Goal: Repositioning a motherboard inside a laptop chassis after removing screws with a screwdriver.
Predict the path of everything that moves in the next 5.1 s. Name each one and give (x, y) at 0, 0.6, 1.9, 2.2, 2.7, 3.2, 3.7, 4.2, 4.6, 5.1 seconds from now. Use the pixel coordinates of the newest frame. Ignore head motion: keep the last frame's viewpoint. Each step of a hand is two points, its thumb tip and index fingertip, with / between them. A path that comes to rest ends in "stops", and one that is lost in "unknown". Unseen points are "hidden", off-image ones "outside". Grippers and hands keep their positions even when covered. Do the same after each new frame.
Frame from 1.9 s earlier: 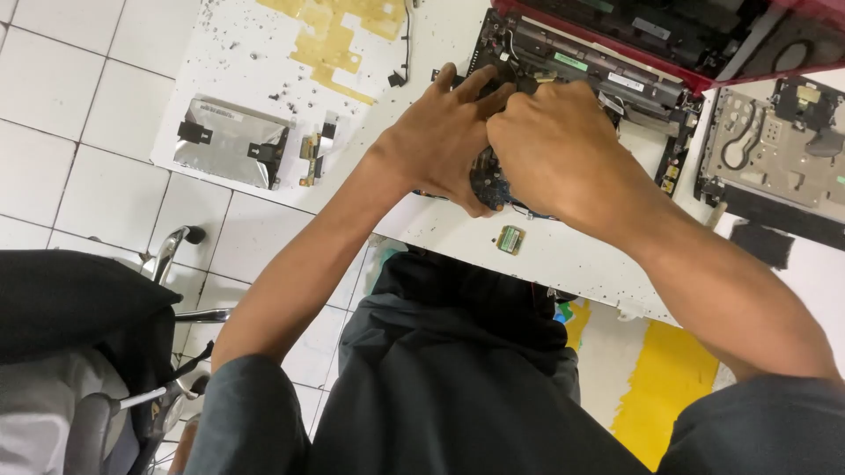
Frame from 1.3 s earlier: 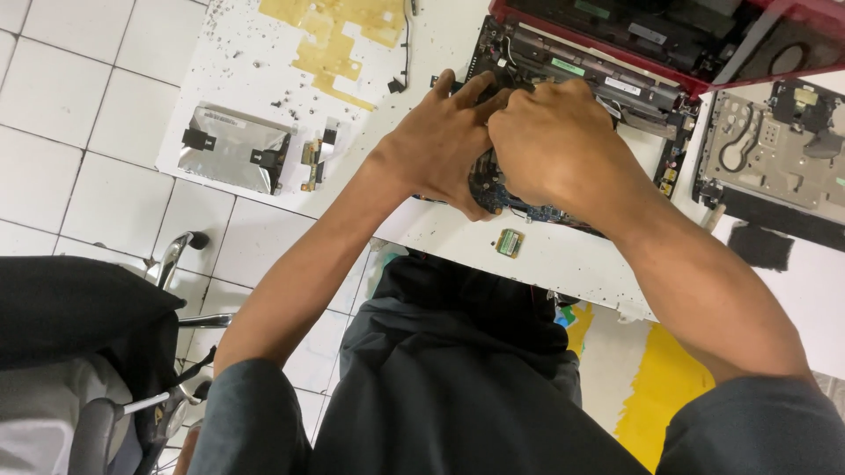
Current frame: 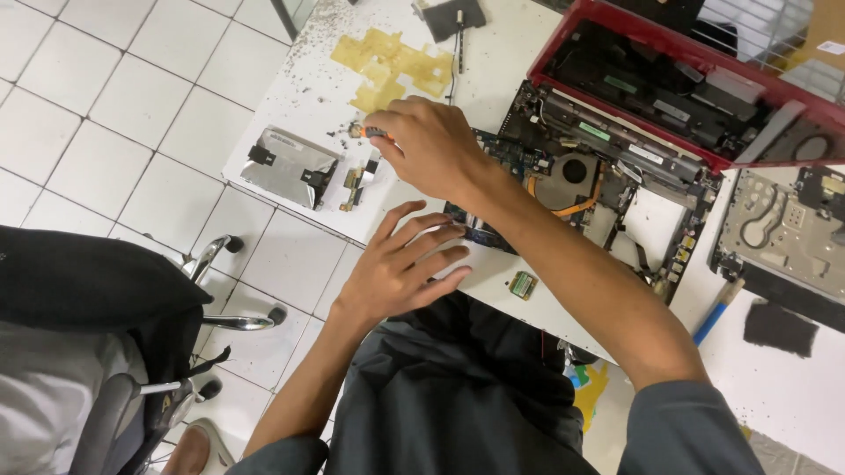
orange and black screwdriver: (374, 132) (374, 127) (638, 281) (642, 282) (648, 288) (645, 290) (636, 278) (618, 272) (635, 258) (645, 256)
left hand: (472, 269)/(472, 254) (321, 192)/(312, 180) (565, 212)/(549, 192) (563, 212)/(542, 197) (583, 222)/(547, 202) (581, 231)/(537, 201) (602, 243)/(551, 215) (616, 269)/(580, 214) (307, 69)/(294, 45) (332, 102)/(312, 79)
right hand: (374, 141)/(370, 128) (370, 133)/(361, 118) (613, 273)/(633, 253) (616, 276)/(639, 254) (628, 289)/(648, 266) (627, 289)/(645, 265) (636, 279)/(655, 279) (626, 284)/(614, 254) (642, 274)/(643, 243) (648, 270)/(648, 249)

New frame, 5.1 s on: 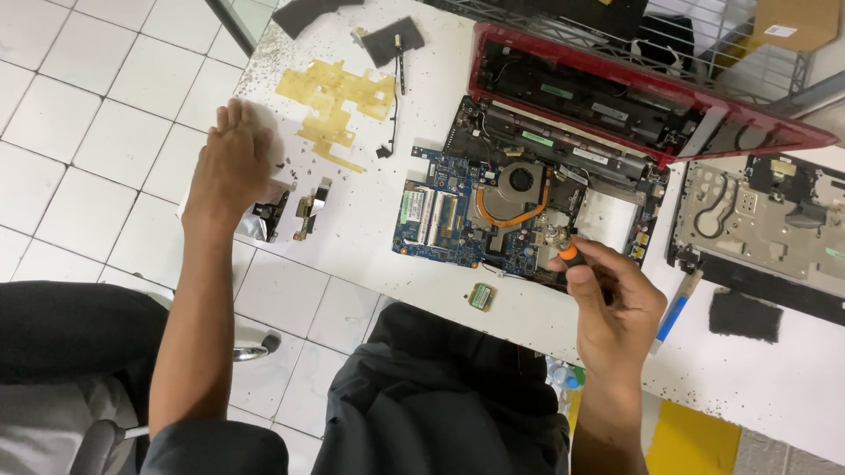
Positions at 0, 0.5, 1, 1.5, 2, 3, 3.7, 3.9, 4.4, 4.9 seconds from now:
orange and black screwdriver: (572, 255) (583, 219) (520, 178) (501, 171) (489, 165) hidden hidden hidden hidden hidden
blue motherboard with fan: (475, 207) (475, 207) (466, 212) (461, 213) stops
left hand: (265, 131)/(247, 110) (322, 144)/(297, 110) (455, 284)/(470, 186) (457, 282)/(470, 180) (458, 280)/(470, 175) (455, 280)/(466, 177) stops
right hand: (574, 269)/(574, 247) (570, 227)/(575, 205) (504, 184)/(504, 184) (501, 178)/(488, 180) (499, 169)/(486, 166) (476, 172)/(505, 167) (507, 168)/(502, 190) (504, 169)/(498, 181) (503, 174)/(487, 203) (497, 168)/(493, 178)

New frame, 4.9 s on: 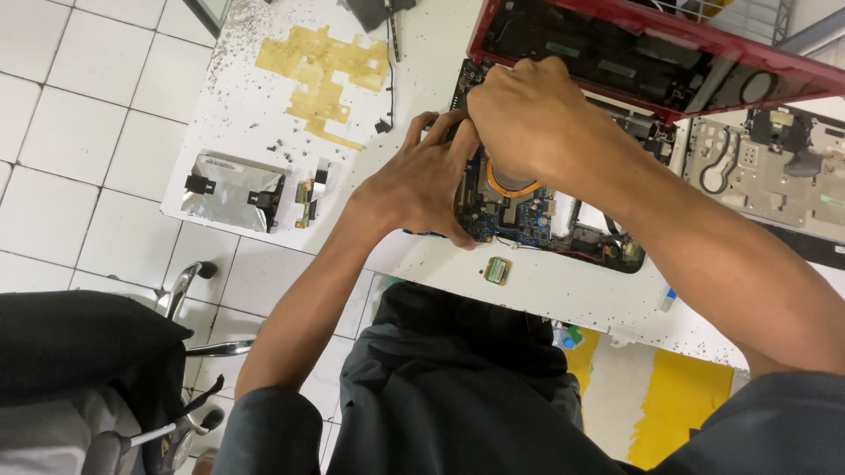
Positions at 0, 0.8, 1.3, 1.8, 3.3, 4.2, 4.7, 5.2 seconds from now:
left hand: (473, 257)/(478, 149) (475, 257)/(479, 146) (475, 255)/(484, 139) (477, 255)/(477, 140) (479, 256)/(482, 150) (476, 257)/(474, 150) (478, 257)/(477, 150) (478, 253)/(496, 179)
right hand: (513, 134)/(509, 145) (504, 144)/(507, 146) (526, 140)/(513, 148) (507, 120)/(493, 135) (523, 128)/(497, 158) (516, 134)/(503, 150) (508, 131)/(504, 151) (616, 191)/(623, 175)

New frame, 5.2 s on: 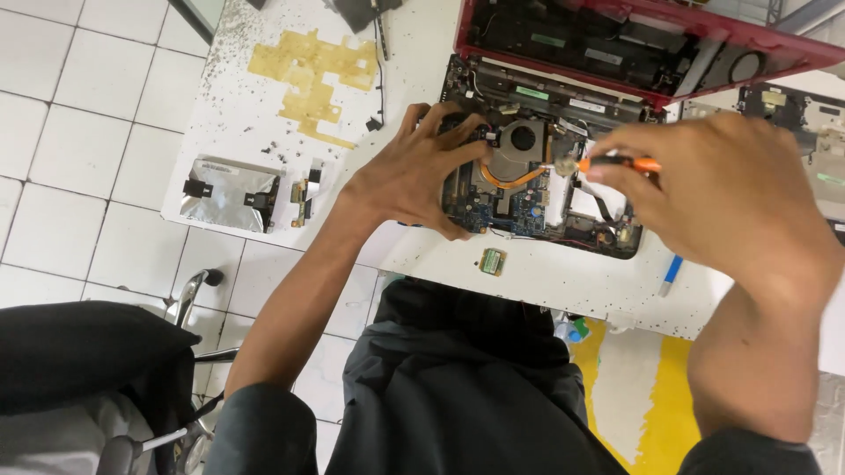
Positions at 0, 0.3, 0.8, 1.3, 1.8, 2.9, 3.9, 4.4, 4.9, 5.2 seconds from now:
orange and black screwdriver: (610, 164) (667, 248) (591, 267) (581, 257) (576, 251) (572, 244) (584, 260) stops
blue motherboard with fan: (475, 179) (481, 176) (490, 168) (482, 168) (481, 168) (483, 169) (484, 168) (482, 170) (483, 169) (490, 166)
left hand: (467, 242)/(481, 168) (460, 243)/(485, 154) (463, 242)/(487, 138) (454, 238)/(497, 141) (456, 237)/(499, 143) (453, 241)/(504, 122) (453, 238)/(505, 115) (449, 236)/(506, 126) (449, 236)/(502, 128) (457, 239)/(498, 130)
right hand: (594, 171)/(602, 156) (653, 271)/(644, 234) (567, 286)/(571, 259) (559, 268)/(563, 253) (557, 268)/(564, 251) (554, 264)/(562, 248) (552, 164)/(579, 102) (538, 178)/(576, 95) (534, 183)/(557, 115) (545, 169)/(565, 109)

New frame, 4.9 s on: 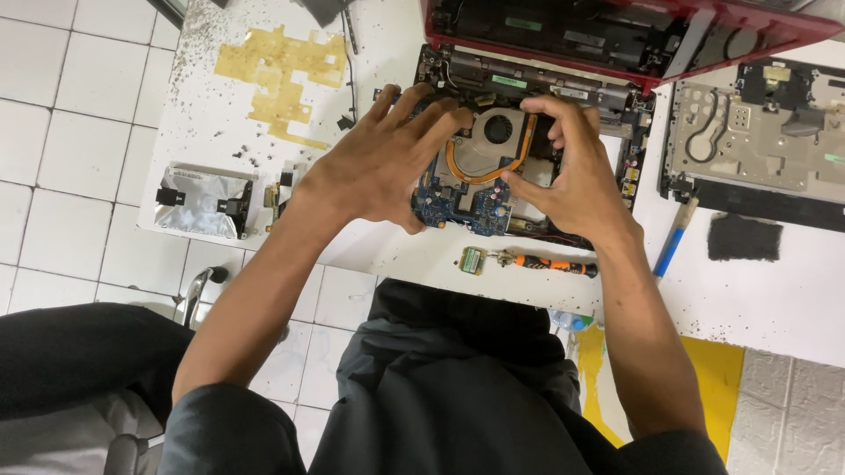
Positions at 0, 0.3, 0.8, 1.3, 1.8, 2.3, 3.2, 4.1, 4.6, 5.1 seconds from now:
blue motherboard with fan: (450, 168) (456, 165) (450, 153) (431, 148) (411, 142) (378, 115) (383, 106) (374, 127) (460, 154) (468, 165)
left hand: (421, 237)/(466, 124) (427, 241)/(460, 127) (428, 219)/(437, 98) (399, 230)/(422, 112) (385, 205)/(398, 113) (339, 173)/(360, 87) (338, 108)/(386, 78) (323, 112)/(407, 94) (367, 149)/(423, 137) (378, 170)/(397, 154)
right hand: (505, 180)/(525, 107) (513, 166)/(532, 102) (551, 148)/(553, 110) (503, 156)/(496, 158) (509, 156)/(495, 178) (358, 189)/(425, 85) (303, 153)/(408, 67) (332, 194)/(414, 72) (483, 249)/(466, 113) (503, 255)/(459, 136)

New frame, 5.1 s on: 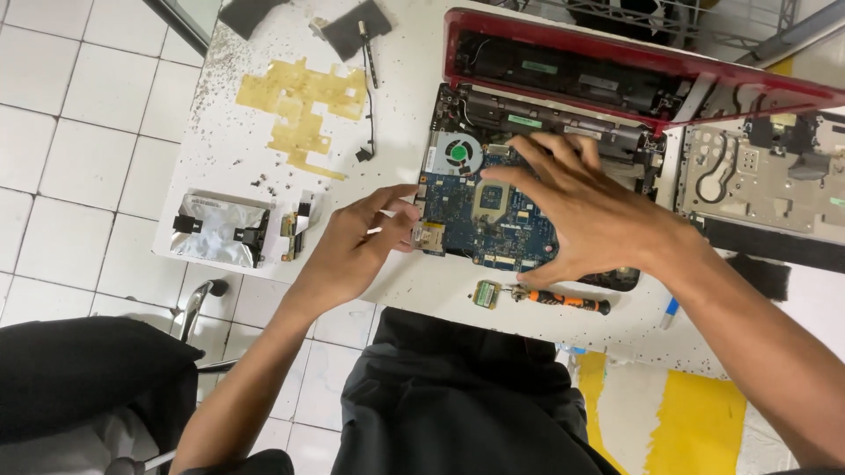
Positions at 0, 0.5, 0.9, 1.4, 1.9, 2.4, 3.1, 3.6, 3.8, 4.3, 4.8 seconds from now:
left hand: (408, 215)/(423, 195) (433, 226)/(422, 167) (423, 243)/(430, 176) (423, 236)/(428, 177) (437, 227)/(436, 178) (502, 131)/(517, 120) (510, 134)/(526, 111) (516, 134)/(512, 134) (507, 128)/(521, 122) (510, 119)/(523, 115) (467, 124)/(509, 131)
right hand: (523, 295)/(483, 178) (519, 281)/(496, 162) (519, 278)/(491, 167) (521, 280)/(484, 175) (517, 271)/(511, 158) (585, 161)/(600, 143) (588, 198)/(596, 179) (578, 178)/(584, 159) (576, 191)/(598, 164) (567, 206)/(595, 169) (569, 207)/(569, 185)

